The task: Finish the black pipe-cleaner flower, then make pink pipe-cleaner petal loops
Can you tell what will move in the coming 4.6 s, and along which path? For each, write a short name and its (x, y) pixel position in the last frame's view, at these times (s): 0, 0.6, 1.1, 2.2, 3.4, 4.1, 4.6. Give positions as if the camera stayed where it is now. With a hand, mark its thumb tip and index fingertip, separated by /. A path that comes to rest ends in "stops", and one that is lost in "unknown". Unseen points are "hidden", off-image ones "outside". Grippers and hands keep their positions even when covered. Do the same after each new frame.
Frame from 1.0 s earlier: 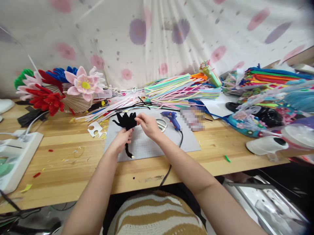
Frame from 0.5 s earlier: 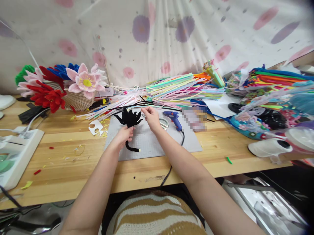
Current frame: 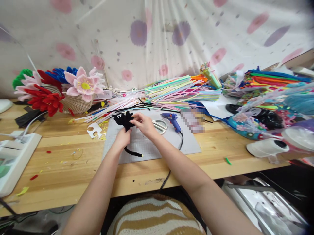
black pipe-cleaner flower: (125, 123) (118, 120) stops
right hand: (130, 121)/(131, 120) (143, 114)/(145, 121) (142, 124)/(144, 125) (141, 119)/(139, 117) (140, 110)/(137, 105) (141, 121)/(139, 124) (135, 133)/(136, 133)

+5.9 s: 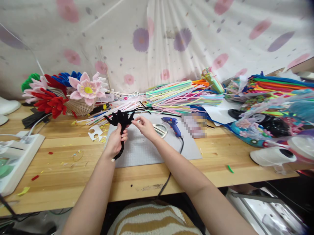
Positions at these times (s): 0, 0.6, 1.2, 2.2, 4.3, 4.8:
black pipe-cleaner flower: (121, 121) (122, 121) (122, 121) (121, 119) hidden (123, 133)
left hand: (121, 122)/(128, 126) (128, 124)/(128, 129) stops
right hand: (132, 121)/(135, 124) (128, 124)/(127, 124) (131, 120)/(130, 119) (138, 117)/(137, 116) (137, 124)/(137, 126) (136, 127)/(136, 128)

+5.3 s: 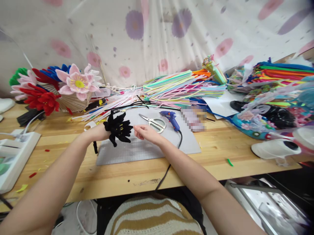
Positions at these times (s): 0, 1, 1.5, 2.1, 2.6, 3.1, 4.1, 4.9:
black pipe-cleaner flower: (117, 129) (118, 126) (120, 130) (119, 130) (107, 117) (106, 116) (98, 114) (98, 111)
left hand: (113, 133)/(112, 134) (111, 130)/(113, 129) (116, 136)/(116, 135) (115, 136)/(117, 134) (125, 122)/(114, 125) (119, 123)/(112, 123) (105, 116)/(107, 119) (112, 119)/(113, 123)
right hand: (131, 127)/(135, 136) (132, 127)/(136, 128) (126, 126)/(127, 123) (132, 117)/(135, 122) (140, 123)/(143, 127) (139, 121)/(139, 124) (121, 138)/(125, 139) (117, 134)/(124, 134)

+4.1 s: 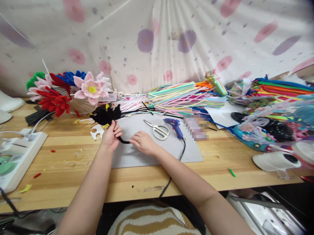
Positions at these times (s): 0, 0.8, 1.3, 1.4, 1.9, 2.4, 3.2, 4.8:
black pipe-cleaner flower: (107, 117) (108, 115) (86, 120) (85, 120) (87, 120) (95, 119) (103, 120) (123, 118)
short black pipe cleaner: (148, 108) (148, 108) (148, 108) (148, 108) (151, 108) (149, 116) (146, 134) (149, 142)
left hand: (114, 120)/(116, 123) (120, 123)/(121, 128) (100, 124)/(101, 131) (100, 124)/(101, 131) (102, 125)/(103, 131) (107, 124)/(110, 131) (120, 127)/(122, 131) (131, 129)/(127, 124)
right hand: (128, 143)/(131, 144) (124, 138)/(129, 138) (152, 114)/(153, 112) (152, 114)/(152, 112) (151, 113)/(152, 110) (152, 110)/(154, 110) (138, 132)/(139, 134) (138, 127)/(140, 131)

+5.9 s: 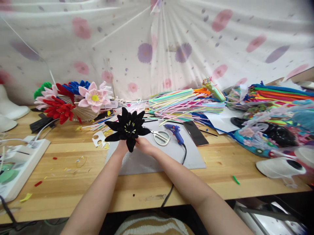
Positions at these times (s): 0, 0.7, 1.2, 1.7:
black pipe-cleaner flower: (128, 128) (127, 122) stops
right hand: (131, 141)/(128, 143) (142, 119)/(141, 124) (139, 121)/(144, 122) (142, 121)/(138, 132)

